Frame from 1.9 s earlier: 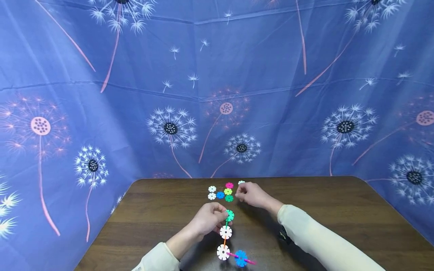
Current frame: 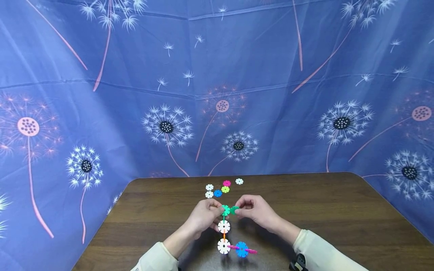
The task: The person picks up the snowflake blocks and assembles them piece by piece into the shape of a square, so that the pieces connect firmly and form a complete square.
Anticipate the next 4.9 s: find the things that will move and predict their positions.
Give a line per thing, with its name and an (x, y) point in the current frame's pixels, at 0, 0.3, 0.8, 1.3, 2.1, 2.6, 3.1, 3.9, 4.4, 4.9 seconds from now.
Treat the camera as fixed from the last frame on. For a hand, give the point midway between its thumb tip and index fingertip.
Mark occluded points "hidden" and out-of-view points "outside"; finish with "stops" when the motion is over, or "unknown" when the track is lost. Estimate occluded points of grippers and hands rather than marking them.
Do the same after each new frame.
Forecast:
multicolored snowflake block assembly: (225, 234) (225, 235) (227, 235) (229, 236) (220, 240) (217, 238) (217, 240) (220, 239) stops
green snowflake block: (235, 210) (232, 211) (231, 212) (232, 214) (226, 216) (223, 214) (224, 215) (227, 214) stops
white snowflake block: (239, 181) (239, 181) (239, 181) (239, 181) (239, 181) (239, 182) (239, 184) (236, 206) (239, 211) (237, 214)
right hand: (239, 213) (237, 214) (237, 216) (237, 218) (230, 218) (245, 187) (245, 185) (240, 207) (241, 211) (239, 214)

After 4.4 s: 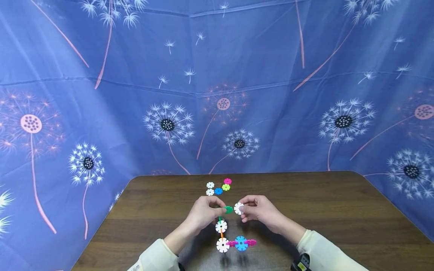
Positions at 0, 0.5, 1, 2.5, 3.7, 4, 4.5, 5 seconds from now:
multicolored snowflake block assembly: (222, 235) (222, 238) (218, 241) (213, 245) stops
white snowflake block: (239, 209) (238, 212) (237, 216) (225, 217) stops
pink snowflake block: (228, 181) (228, 181) (228, 181) (228, 181) (246, 199) (240, 213) (237, 215) (236, 216)
right hand: (242, 209) (240, 212) (238, 215) (237, 193) (250, 202) (245, 214) (240, 220) (239, 220)

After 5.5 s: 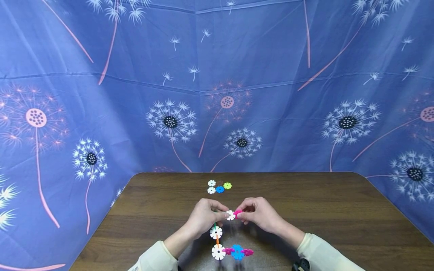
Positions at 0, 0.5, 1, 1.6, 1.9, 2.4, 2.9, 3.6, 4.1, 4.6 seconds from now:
multicolored snowflake block assembly: (218, 242) (220, 243) (213, 246) (210, 244) (208, 244) (208, 245) (212, 245) stops
white snowflake block: (231, 215) (231, 216) (224, 219) (220, 219) (218, 219) (218, 218) (222, 217) stops
pink snowflake block: (238, 213) (237, 213) (231, 213) (227, 214) (225, 213) (225, 213) (228, 212) stops
yellow snowflake block: (227, 185) (227, 185) (227, 185) (227, 185) (227, 187) (233, 199) (239, 210) (238, 211) stops
right hand: (240, 218) (240, 218) (235, 217) (235, 186) (231, 188) (237, 200) (242, 210) (241, 211) stops

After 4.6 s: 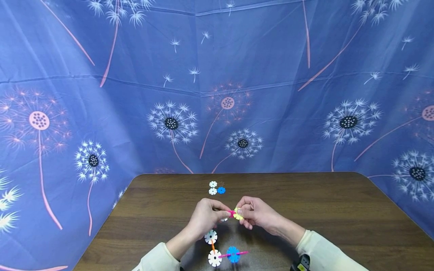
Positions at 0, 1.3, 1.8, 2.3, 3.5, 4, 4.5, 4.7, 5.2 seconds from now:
multicolored snowflake block assembly: (214, 245) (231, 249) (228, 245) (230, 246) (238, 242) (240, 242) (240, 245) (241, 244) (237, 247)
green snowflake block: hidden (215, 245) (213, 241) (215, 241) (223, 238) (224, 239) (225, 243) (226, 242) (220, 245)
white snowflake block: (224, 218) (216, 235) (213, 230) (215, 231) (223, 229) (224, 229) (224, 233) (225, 232) (220, 235)
pink snowflake block: (232, 213) (218, 226) (215, 222) (217, 222) (223, 221) (224, 221) (224, 224) (225, 224) (221, 226)
yellow snowflake block: (238, 214) (220, 217) (217, 214) (219, 214) (224, 213) (224, 213) (224, 217) stops
blue snowflake block: (222, 190) (222, 190) (224, 193) (239, 201) (233, 213) (232, 214) (230, 217) (230, 215) (227, 217)
left hand: (236, 216) (222, 223) (219, 219) (222, 220) (228, 217) stops
right hand: (241, 214) (229, 192) (230, 195) (242, 204) (237, 215) (235, 216) (234, 219) (234, 218) (231, 215)

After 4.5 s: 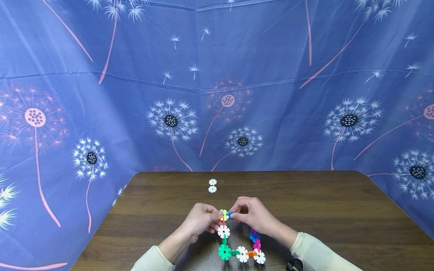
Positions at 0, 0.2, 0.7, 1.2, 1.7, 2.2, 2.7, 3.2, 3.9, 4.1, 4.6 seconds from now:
green snowflake block: (224, 242) (225, 240) (220, 243) (214, 241) (214, 241) (218, 242) (220, 236) (221, 237) stops
white snowflake block: (224, 232) (225, 230) (220, 234) (214, 232) (214, 231) (218, 231) (219, 226) (220, 227) (221, 229) stops
pink snowflake block: (224, 223) (225, 222) (220, 225) (214, 223) (214, 223) (219, 223) (219, 218) (220, 219) stops
yellow snowflake block: (224, 215) (224, 215) (222, 217) (215, 216) (215, 215) (219, 215) (219, 211) (219, 212) (221, 213) stops
blue snowflake block: (230, 215) (230, 214) (227, 215) (222, 214) (221, 214) (225, 214) (225, 209) (226, 209) (227, 211) stops
brown snowflake block: hidden hidden hidden hidden hidden (246, 205) (239, 207) (236, 209) (236, 211) stops
left hand: (228, 219) (228, 219) (227, 216) (221, 215) (220, 214) (224, 214) (224, 211) stops
right hand: (234, 218) (234, 217) (231, 213) (228, 186) (235, 191) (251, 205) (243, 207) (239, 208) (239, 209) (240, 210) (243, 211)

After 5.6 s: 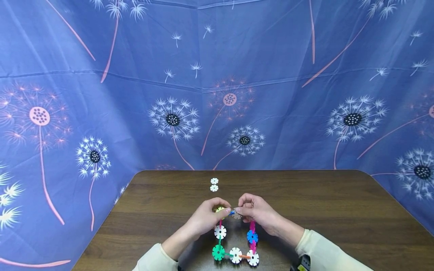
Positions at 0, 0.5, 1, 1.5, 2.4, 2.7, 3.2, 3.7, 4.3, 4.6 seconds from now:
multicolored snowflake block assembly: (235, 244) (231, 245) (225, 245) (224, 245) (231, 243) (232, 245) (233, 246) (236, 244) (225, 243) (223, 244)
green snowflake block: (220, 242) (214, 246) (208, 247) (207, 247) (214, 246) (215, 248) (217, 248) (220, 246) (208, 246) (206, 246)
white snowflake block: (220, 233) (213, 235) (207, 236) (206, 237) (213, 236) (214, 237) (215, 237) (217, 236) (207, 236) (205, 236)
pink snowflake block: (220, 224) (212, 227) (205, 228) (205, 229) (212, 227) (212, 228) (214, 228) (216, 227) (206, 229) (204, 230)
yellow snowflake block: (220, 211) (211, 213) (206, 213) (205, 213) hidden hidden hidden hidden hidden hidden
brown snowflake block: (237, 215) (227, 213) (221, 215) (221, 215) (226, 213) (228, 215) (230, 216) (230, 216) hidden hidden
white snowflake block: (214, 188) (214, 188) (214, 189) (223, 193) (239, 212) (238, 215) (237, 215) (236, 215) (229, 214) (227, 215)
left hand: (236, 212) (232, 216) (225, 217) (224, 218) (230, 215) (232, 217) (233, 218) (235, 218) (230, 215) (228, 216)
right hand: (241, 211) (233, 201) (220, 191) (227, 196) (243, 213) (242, 216) (241, 216) (240, 216) (232, 210) (227, 194)

